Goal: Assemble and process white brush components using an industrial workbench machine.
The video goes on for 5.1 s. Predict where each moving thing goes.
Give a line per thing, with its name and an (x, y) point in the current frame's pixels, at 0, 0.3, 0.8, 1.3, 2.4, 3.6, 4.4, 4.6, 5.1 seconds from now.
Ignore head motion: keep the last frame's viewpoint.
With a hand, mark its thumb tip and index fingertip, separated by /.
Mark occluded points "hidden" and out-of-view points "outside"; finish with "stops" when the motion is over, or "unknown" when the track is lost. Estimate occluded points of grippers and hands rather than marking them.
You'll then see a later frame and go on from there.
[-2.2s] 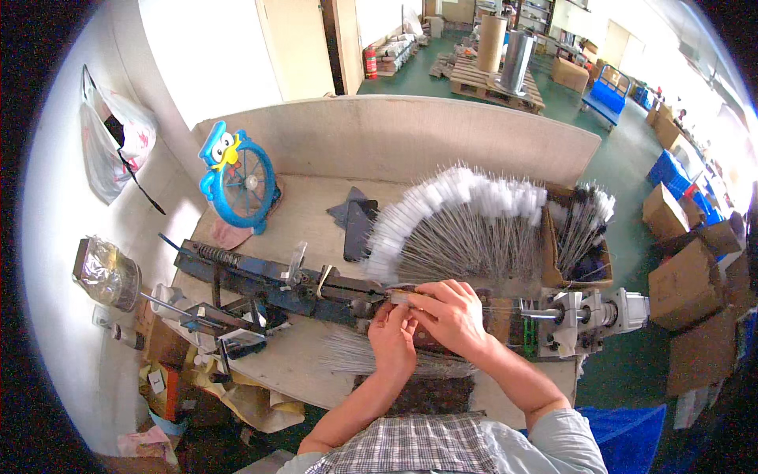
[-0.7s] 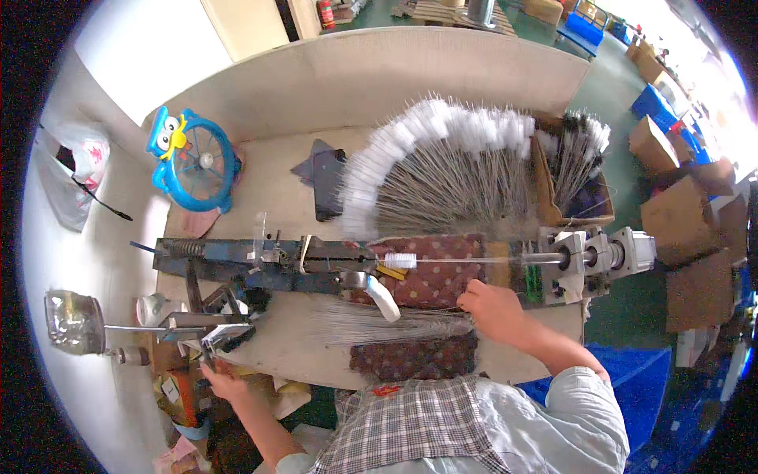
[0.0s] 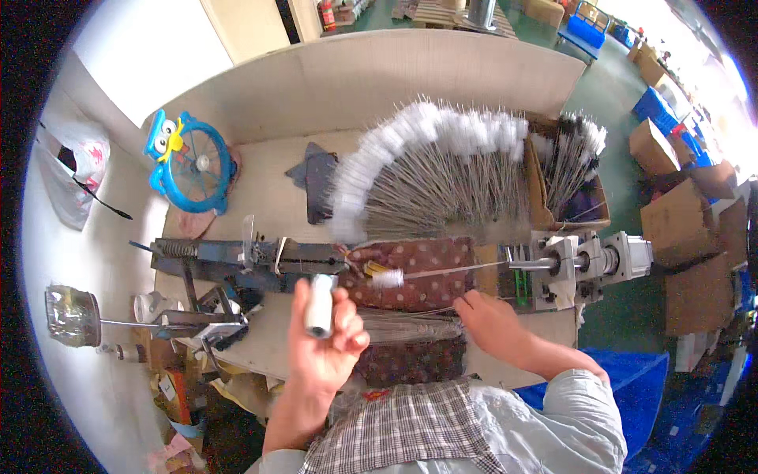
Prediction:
white bristle wire brush: hidden (480, 195) (465, 206) (426, 268) (417, 262) stops
white-wrapped clamp lever: (320, 305) (338, 304) (338, 304) (338, 304) (342, 298) (342, 297) hidden hidden hidden
yellow slotted tool: (375, 269) (375, 269) (375, 269) hidden (350, 271) (412, 266) (373, 264) (375, 266) hidden
left hand: (309, 288)/(339, 291) (408, 348)/(418, 355) (478, 259)/(477, 248) (387, 304)/(401, 314) (365, 303)/(356, 303) (393, 277)/(401, 277) (358, 270)/(368, 276) (349, 267)/(373, 266) (360, 271)/(370, 264)
right hand: (471, 322)/(462, 309) (562, 255)/(556, 240) (507, 240)/(500, 229) (380, 277)/(382, 270) (378, 281)/(370, 274) (429, 267)/(427, 253) (379, 261)/(378, 251) (376, 263)/(380, 255) (378, 278)/(374, 255)

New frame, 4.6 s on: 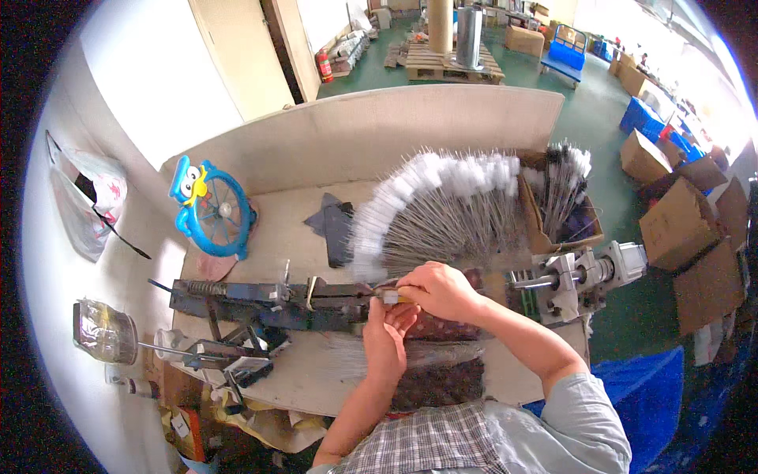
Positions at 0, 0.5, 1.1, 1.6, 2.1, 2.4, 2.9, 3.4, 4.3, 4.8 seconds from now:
left hand: (377, 299)/(399, 298) (387, 303)/(396, 297) (391, 303)/(390, 301) (387, 299)/(390, 300) (379, 307)/(385, 306) (389, 304)/(389, 297) (392, 304)/(392, 294) (389, 303)/(389, 294) (361, 306)/(392, 294) (278, 365)/(286, 363)
right hand: (402, 294)/(404, 288) (405, 306)/(401, 286) (410, 307)/(402, 291) (404, 307)/(394, 293) (400, 305)/(391, 290) (408, 306)/(402, 293) (412, 307)/(405, 292) (411, 309)/(405, 294) (441, 307)/(438, 301) (451, 342)/(441, 334)

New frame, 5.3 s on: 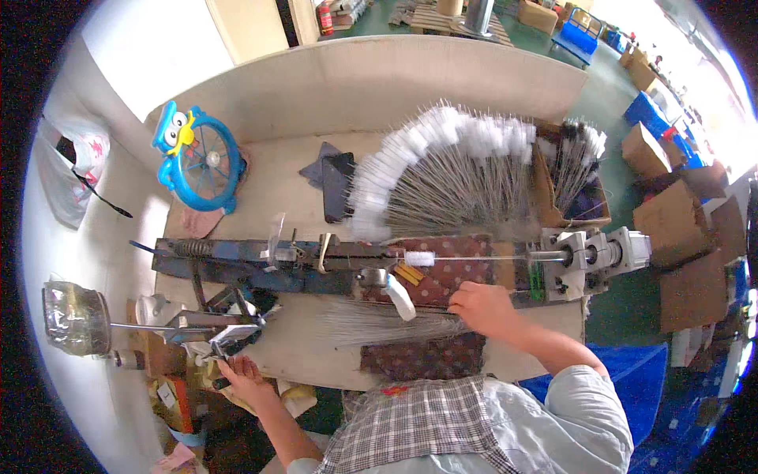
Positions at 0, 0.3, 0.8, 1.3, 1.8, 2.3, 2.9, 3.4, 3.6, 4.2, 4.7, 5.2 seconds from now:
white bristle wire brush: (457, 258) (457, 258) (457, 258) (486, 280) hidden hidden hidden hidden hidden hidden hidden hidden
white bristle wire brush: hidden hidden hidden (474, 188) (443, 265) (453, 261) (455, 256) (445, 258) stops
white-wrapped clamp lever: (399, 297) (399, 297) (341, 295) (394, 297) (394, 297) (305, 295) (402, 292) (394, 293) stops
yellow slotted tool: (409, 274) (409, 274) (409, 274) (409, 274) (409, 274) hidden hidden (403, 278) (404, 277) (435, 258) (434, 262) (407, 260)
left hand: (220, 362)/(229, 358) (312, 325)/(319, 320) (317, 289)/(357, 302) (503, 273)/(500, 267) (454, 290)/(452, 271) (300, 300)/(326, 303) (394, 285)/(394, 290) (351, 294)/(346, 293) (261, 319)/(273, 320) (357, 316)/(361, 320) (416, 266)/(421, 266) (389, 266)/(402, 274)
right hand: (451, 315)/(458, 309) (470, 307)/(481, 304) (491, 318)/(488, 309) (538, 236)/(530, 223) (495, 265)/(494, 258) (381, 261)/(382, 260) (403, 271)/(406, 260) (413, 284)/(407, 274) (419, 284)/(409, 272) (452, 260)/(448, 245) (461, 262)/(454, 249) (412, 256)/(409, 248)

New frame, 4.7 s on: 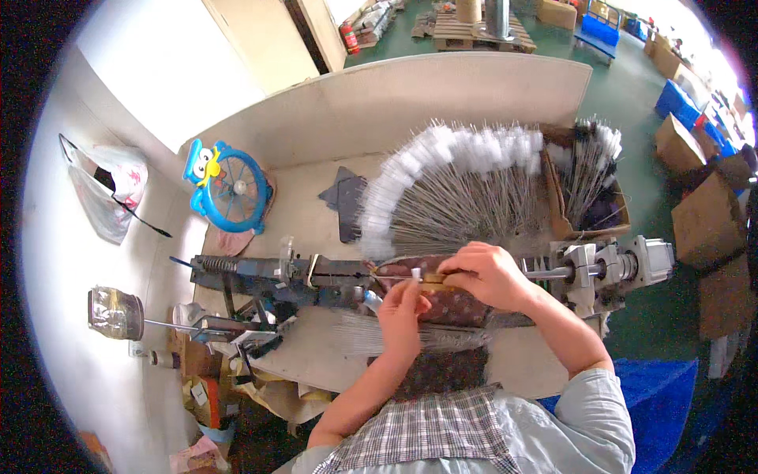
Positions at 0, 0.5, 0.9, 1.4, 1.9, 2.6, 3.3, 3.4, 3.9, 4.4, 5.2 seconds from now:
white-wrapped clamp lever: (374, 303) (374, 303) (374, 303) (374, 303) (374, 303) (374, 303) (374, 303) (374, 303) (374, 303) (374, 303) (392, 314)
yellow slotted tool: (434, 281) (408, 279) hidden hidden hidden hidden (403, 278) (404, 281) stops
left hand: (415, 285)/(421, 285) (388, 285)/(403, 293) (370, 285)/(392, 279) (396, 283)/(395, 281) (386, 285)/(394, 284) (393, 284)/(393, 285) (363, 287)/(392, 273) (358, 288)/(393, 274) (379, 308)/(388, 294) (224, 365)/(240, 368) (398, 307)/(403, 309)
right hand: (450, 282)/(445, 270) (406, 276)/(407, 268) (391, 293)/(392, 270) (417, 292)/(410, 276) (404, 292)/(397, 274) (411, 291)/(403, 273) (438, 289)/(436, 280) (439, 295)/(438, 286) (449, 308)/(447, 297) (444, 335)/(446, 333) (476, 324)/(471, 317)

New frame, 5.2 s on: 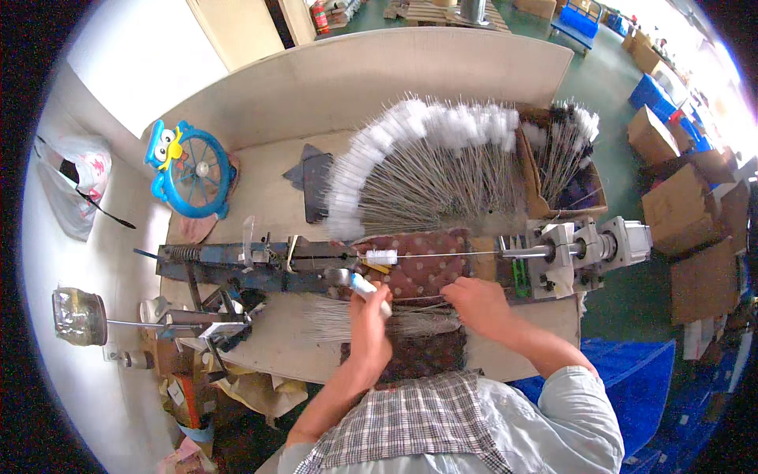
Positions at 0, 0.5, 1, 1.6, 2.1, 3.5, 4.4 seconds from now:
white bristle wire brush: (426, 255) (426, 255) (446, 281) hidden hidden hidden hidden
white bristle wire brush: hidden hidden hidden (446, 271) (421, 228) (425, 254) (425, 254)
white-wrapped clamp lever: (371, 294) (344, 295) (344, 295) (344, 295) (344, 295) (354, 286) (360, 292)
yellow slotted tool: (378, 268) (378, 268) (378, 268) (378, 268) (378, 268) (372, 261) (409, 277)
left hand: (374, 287)/(380, 289) (363, 312)/(384, 319) (479, 251)/(482, 239) (436, 299)/(441, 284) (409, 313)/(412, 311) (375, 295)/(364, 295) (278, 315)/(282, 314)
right hand: (456, 304)/(450, 297) (457, 310)/(452, 306) (463, 318)/(454, 308) (480, 270)/(476, 265) (485, 258)/(486, 250) (386, 269)/(380, 258) (415, 281)/(405, 266)

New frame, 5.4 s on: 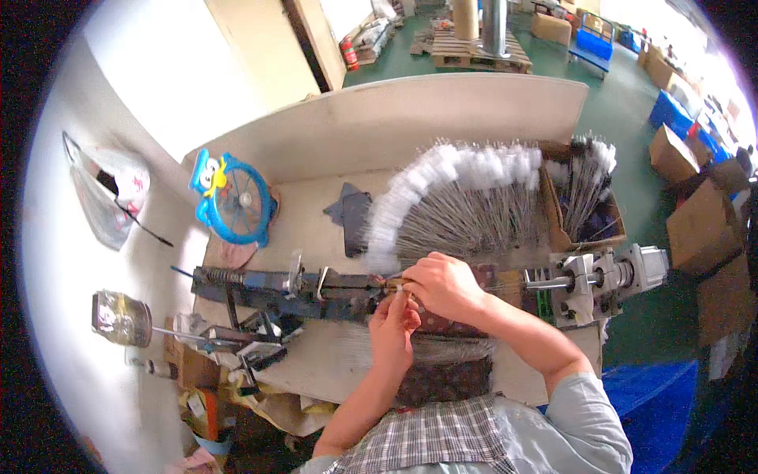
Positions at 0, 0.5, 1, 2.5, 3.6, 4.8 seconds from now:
yellow slotted tool: (398, 284) (413, 288) hidden hidden (408, 292) (418, 299)
left hand: (395, 293)/(404, 296) (374, 291)/(402, 286) (393, 295)/(395, 296) (400, 296)/(398, 298) (363, 301)/(400, 290) (290, 365)/(298, 360)
right hand: (412, 282)/(417, 277) (408, 296)/(408, 276) (411, 303)/(404, 288) (415, 303)/(408, 287) (439, 306)/(436, 298) (495, 332)/(488, 324)

